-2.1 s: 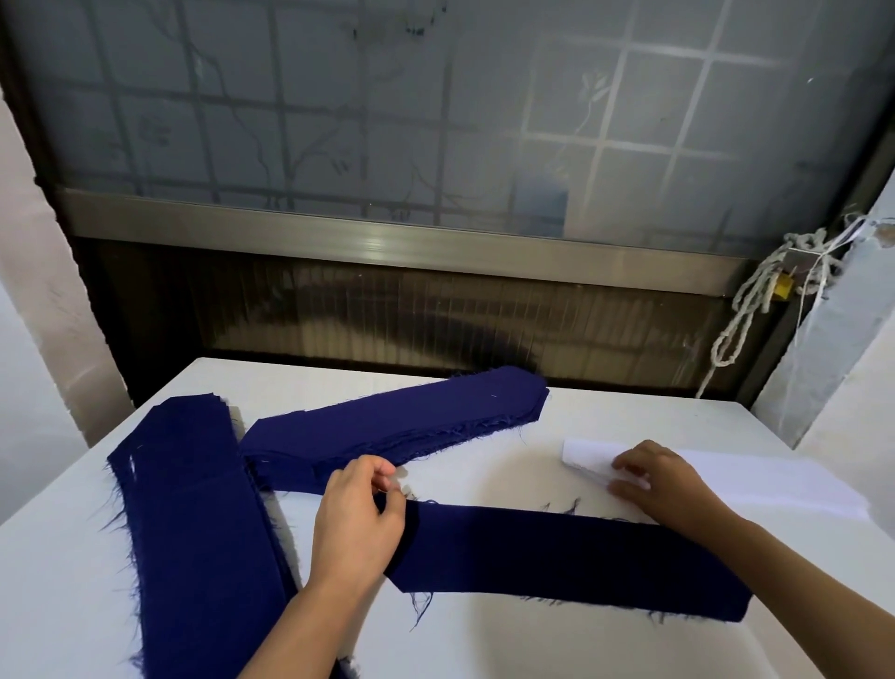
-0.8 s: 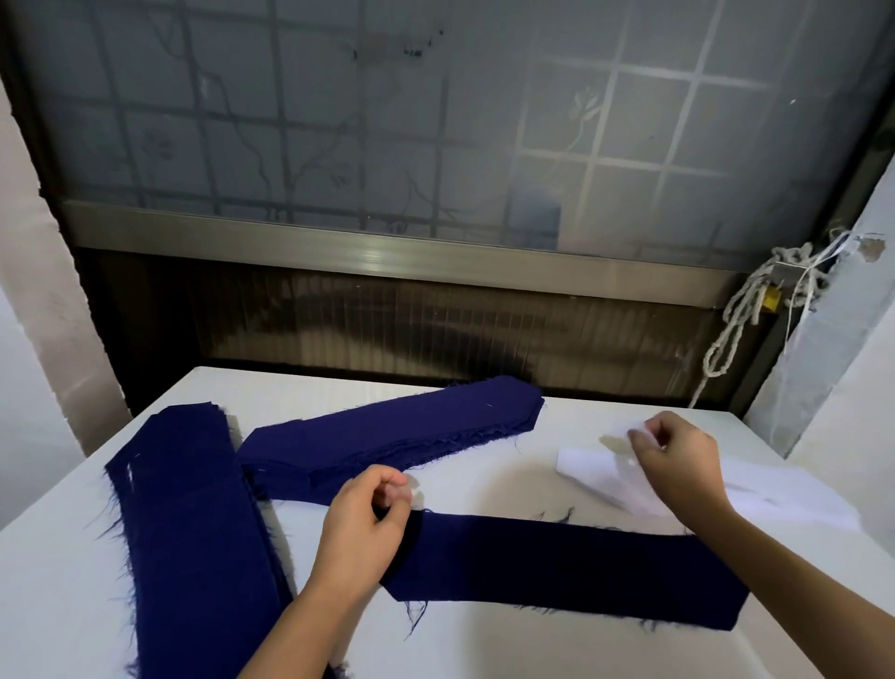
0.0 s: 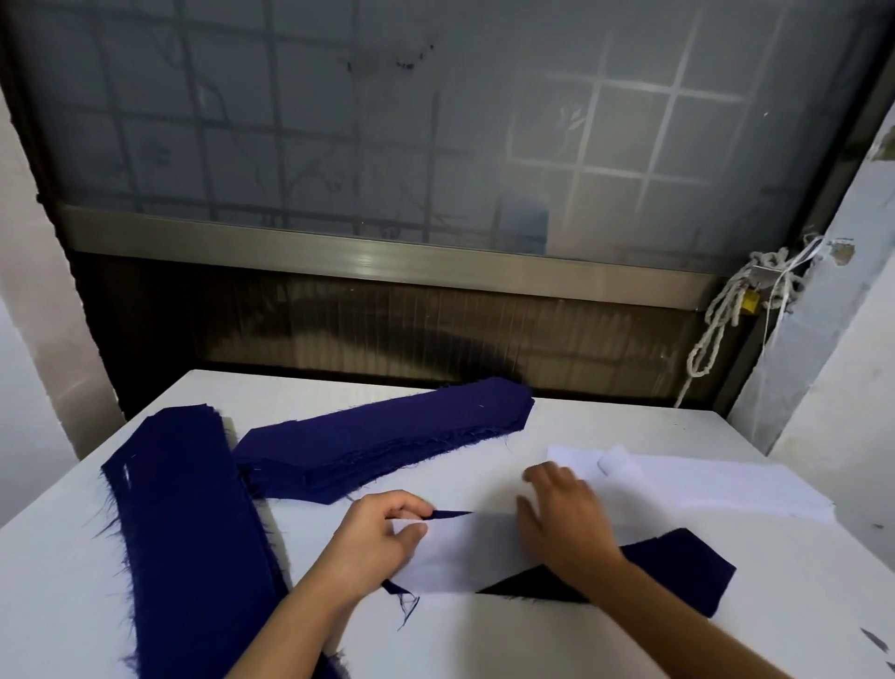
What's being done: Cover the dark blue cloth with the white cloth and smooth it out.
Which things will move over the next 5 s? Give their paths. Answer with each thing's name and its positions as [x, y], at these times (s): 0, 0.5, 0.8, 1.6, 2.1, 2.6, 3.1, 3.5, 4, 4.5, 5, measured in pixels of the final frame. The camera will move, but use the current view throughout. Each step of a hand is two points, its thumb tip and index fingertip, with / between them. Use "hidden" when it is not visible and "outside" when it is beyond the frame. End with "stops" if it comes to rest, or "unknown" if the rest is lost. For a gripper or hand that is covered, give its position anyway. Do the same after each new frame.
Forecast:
thin white cloth strip: [531, 529] [549, 525] [549, 526] [545, 525] [531, 473] [546, 551] [541, 552] [542, 550] [540, 549] [525, 533] [536, 535]
thin white cloth strip: [716, 483] [716, 483] [716, 483] [716, 483] [716, 483] [716, 483] [716, 483] [706, 453] [679, 477] stops
left hand: [420, 525]/[436, 514] [435, 536]/[437, 518] [434, 541]/[438, 533] [432, 534]/[436, 535] [402, 474]/[400, 474] [404, 502]/[392, 521] [397, 514]/[383, 535] [389, 510]/[377, 531] [414, 495]/[423, 499] [386, 471]/[386, 483] [376, 480]/[363, 515]
right hand: [524, 495]/[524, 483] [622, 473]/[634, 462] [652, 479]/[657, 487] [618, 508]/[619, 505] [663, 460]/[674, 477] [687, 535]/[693, 553] [616, 500]/[647, 519] [699, 406]/[704, 425] [515, 499]/[524, 458] [601, 548]/[579, 515] [721, 533]/[725, 509]

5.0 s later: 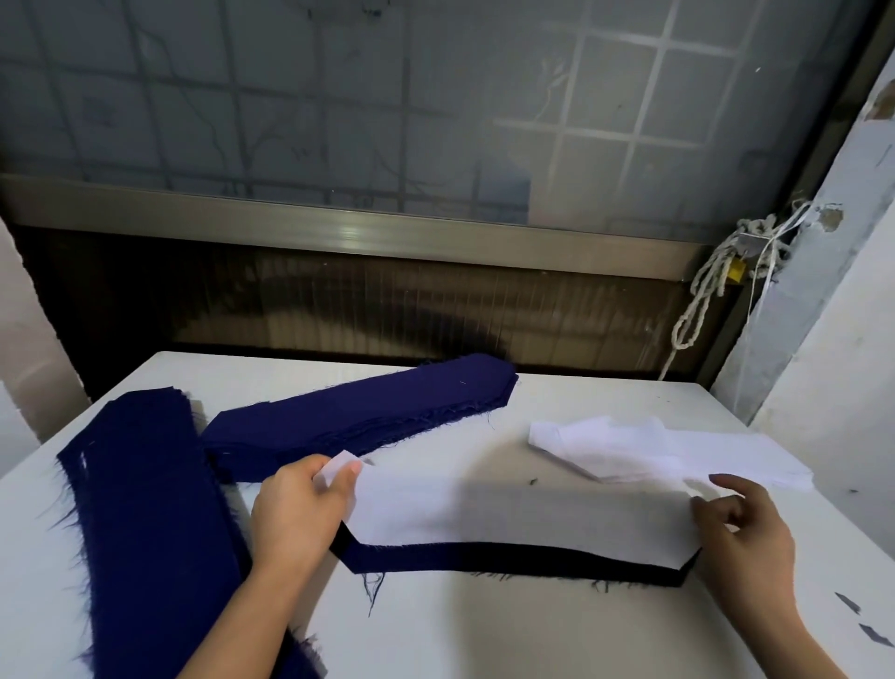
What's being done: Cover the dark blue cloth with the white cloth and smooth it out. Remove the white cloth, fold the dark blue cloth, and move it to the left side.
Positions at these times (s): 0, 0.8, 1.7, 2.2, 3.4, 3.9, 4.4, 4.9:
thin white cloth strip: [513, 514] [512, 530] [503, 535] stops
thin white cloth strip: [660, 449] [660, 449] [659, 448] [662, 433] [548, 525] [539, 482] [450, 583] [484, 520]
left hand: [350, 461]/[337, 497] [360, 479]/[347, 492] [342, 475]/[339, 470] [347, 472]/[349, 473] [437, 527]/[444, 472] [376, 459]/[384, 465] [352, 446]/[364, 449] [325, 442]/[324, 464]
right hand: [701, 504]/[706, 480] [693, 524]/[688, 525] [669, 463]/[682, 437] [688, 411]/[672, 412] [445, 434]/[480, 466] [538, 468]/[530, 483] [389, 559]/[383, 518] [620, 571]/[620, 563]

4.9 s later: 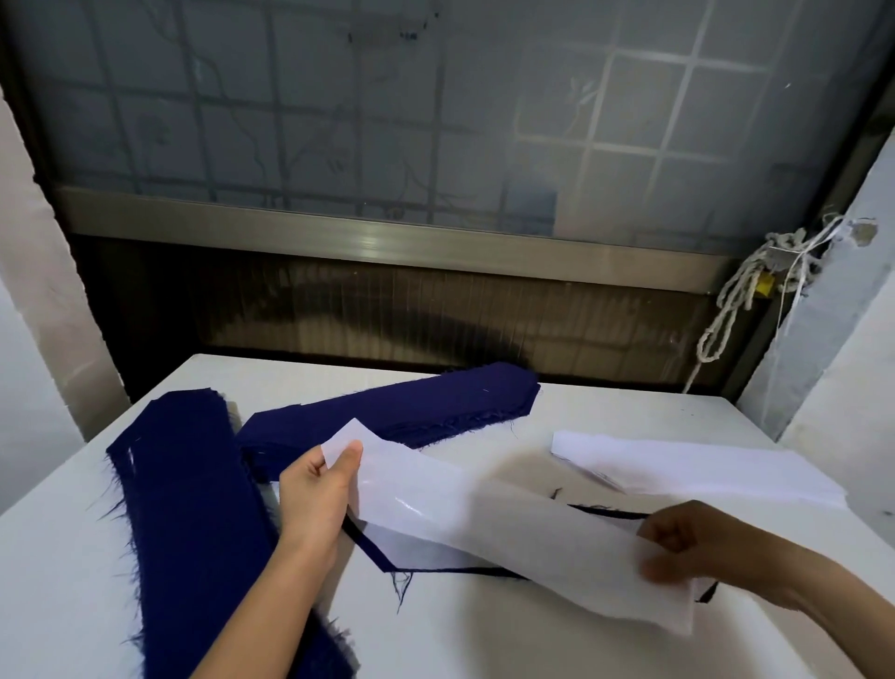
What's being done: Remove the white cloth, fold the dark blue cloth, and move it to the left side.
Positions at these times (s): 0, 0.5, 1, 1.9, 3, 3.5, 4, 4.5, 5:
thin white cloth strip: [510, 526] [547, 532] [547, 537] [552, 538] stops
left hand: [356, 445]/[354, 466] [366, 481]/[367, 500] [374, 485]/[369, 498] [369, 488]/[370, 482] [318, 421]/[307, 422] [333, 428]/[327, 426] [331, 430]/[315, 442] [339, 427]/[296, 430] [316, 411]/[299, 409]
right hand: [648, 582]/[648, 574] [718, 528]/[706, 505] [718, 540]/[713, 507] [719, 559]/[715, 537] [719, 553]/[707, 535] [716, 548]/[710, 537] [714, 545]/[710, 541] stops

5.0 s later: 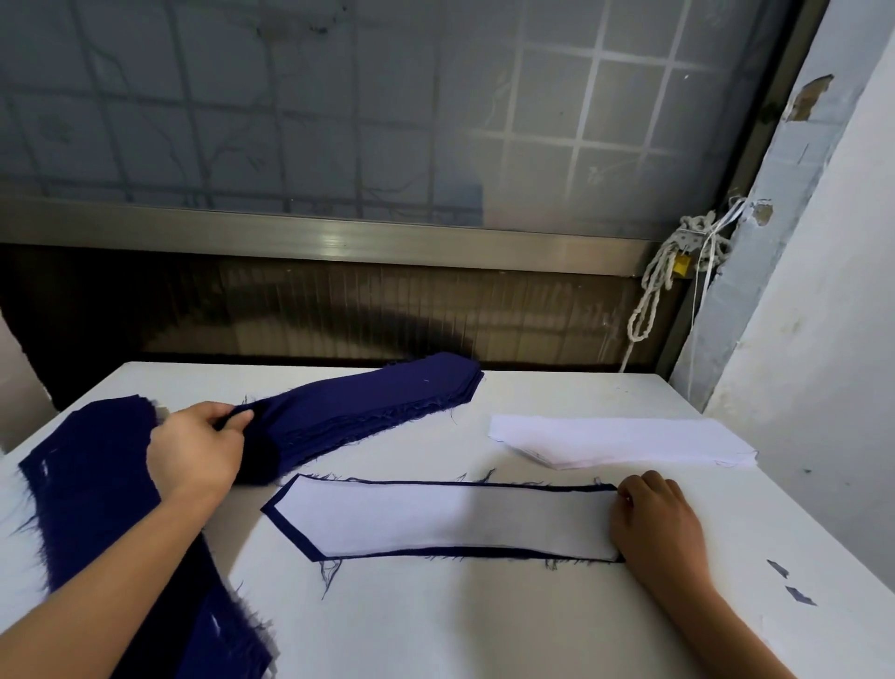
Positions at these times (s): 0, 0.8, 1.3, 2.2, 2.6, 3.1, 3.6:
dark blue cloth strip: [336, 402] [318, 396] [334, 418] [469, 490] [461, 521] stops
left hand: [243, 409]/[226, 410] [286, 420]/[282, 419] [288, 431]/[304, 426] [300, 437]/[295, 447] [307, 473]/[297, 478] [307, 471]/[288, 481] [328, 479]/[291, 493]
right hand: [629, 506]/[629, 512] [623, 489]/[626, 495] [373, 448]/[354, 432] [635, 467]/[640, 445] [613, 503]/[615, 488] [618, 496]/[628, 490] [603, 494]/[634, 518]

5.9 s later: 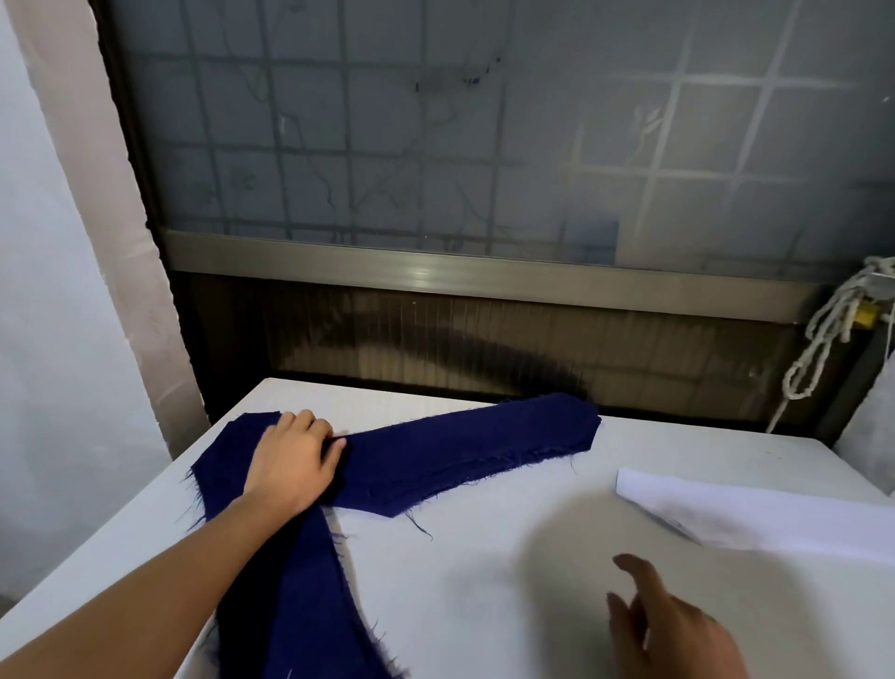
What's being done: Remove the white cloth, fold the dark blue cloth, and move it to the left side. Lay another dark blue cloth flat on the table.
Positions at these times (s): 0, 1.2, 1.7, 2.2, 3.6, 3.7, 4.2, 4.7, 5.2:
dark blue cloth strip: [454, 444] [459, 436] [459, 436] [479, 437] [601, 528] [603, 535] [629, 577] [631, 592] [622, 593]
left hand: [341, 437]/[329, 435] [387, 462]/[381, 454] [397, 453]/[391, 422] [432, 489]/[456, 465] [419, 451]/[414, 448] [427, 458]/[417, 448] [450, 493]/[443, 493] [449, 507]/[446, 501] [458, 520]/[440, 525]
right hand: [587, 612]/[593, 557] [681, 595]/[682, 598] [674, 595]/[679, 600] [662, 614]/[661, 593] [780, 598]/[789, 553] [799, 601]/[817, 545] [806, 606]/[821, 554] [842, 636]/[821, 590] [732, 521]/[729, 500]

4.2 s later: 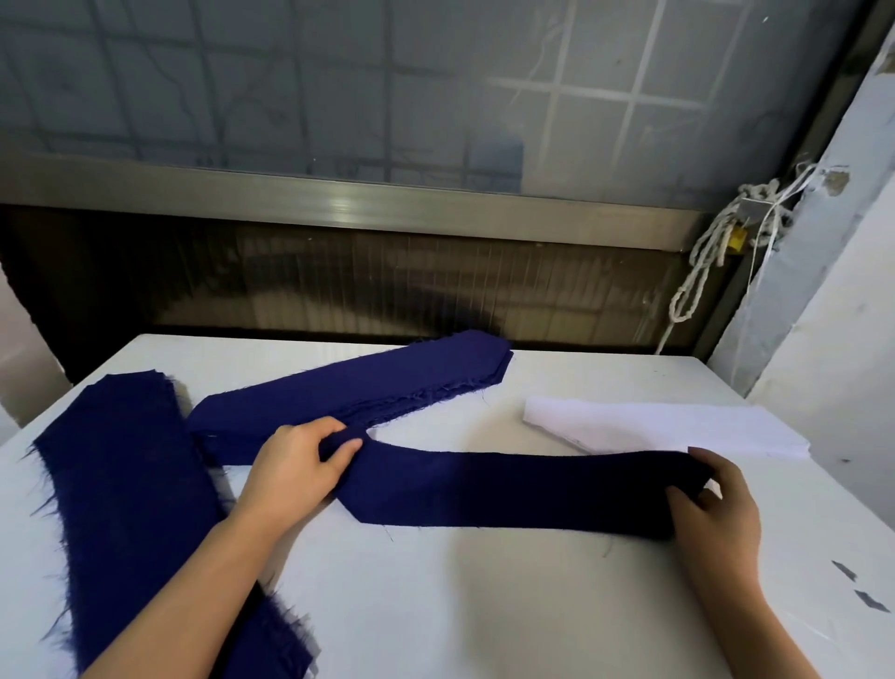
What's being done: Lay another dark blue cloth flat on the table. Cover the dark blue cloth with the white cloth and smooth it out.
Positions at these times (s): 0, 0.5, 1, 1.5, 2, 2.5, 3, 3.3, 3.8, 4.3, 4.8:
dark blue cloth strip: [515, 491] [516, 504] [501, 509] stops
thin white cloth strip: [666, 427] [666, 427] [666, 427] [667, 427] [669, 426] [668, 428] [676, 420] [612, 431] [530, 473] [526, 473] [483, 461]
left hand: [355, 437]/[347, 438] [355, 451]/[351, 445] [364, 462]/[344, 470] [366, 454]/[342, 478] [364, 452]/[341, 478] [363, 450]/[341, 475] [363, 447]/[343, 474] [364, 417]/[366, 461] [367, 455]/[375, 463] [369, 448]/[353, 463] [334, 407]/[352, 420]
right hand: [674, 495]/[688, 450] [700, 515]/[687, 481] [619, 432]/[618, 414] [586, 421]/[582, 409] [576, 415]/[575, 411] [593, 411]/[597, 427] [615, 390]/[622, 405] [475, 400]/[505, 423] [397, 472]/[386, 432] [449, 484]/[430, 434] [629, 473]/[612, 456]

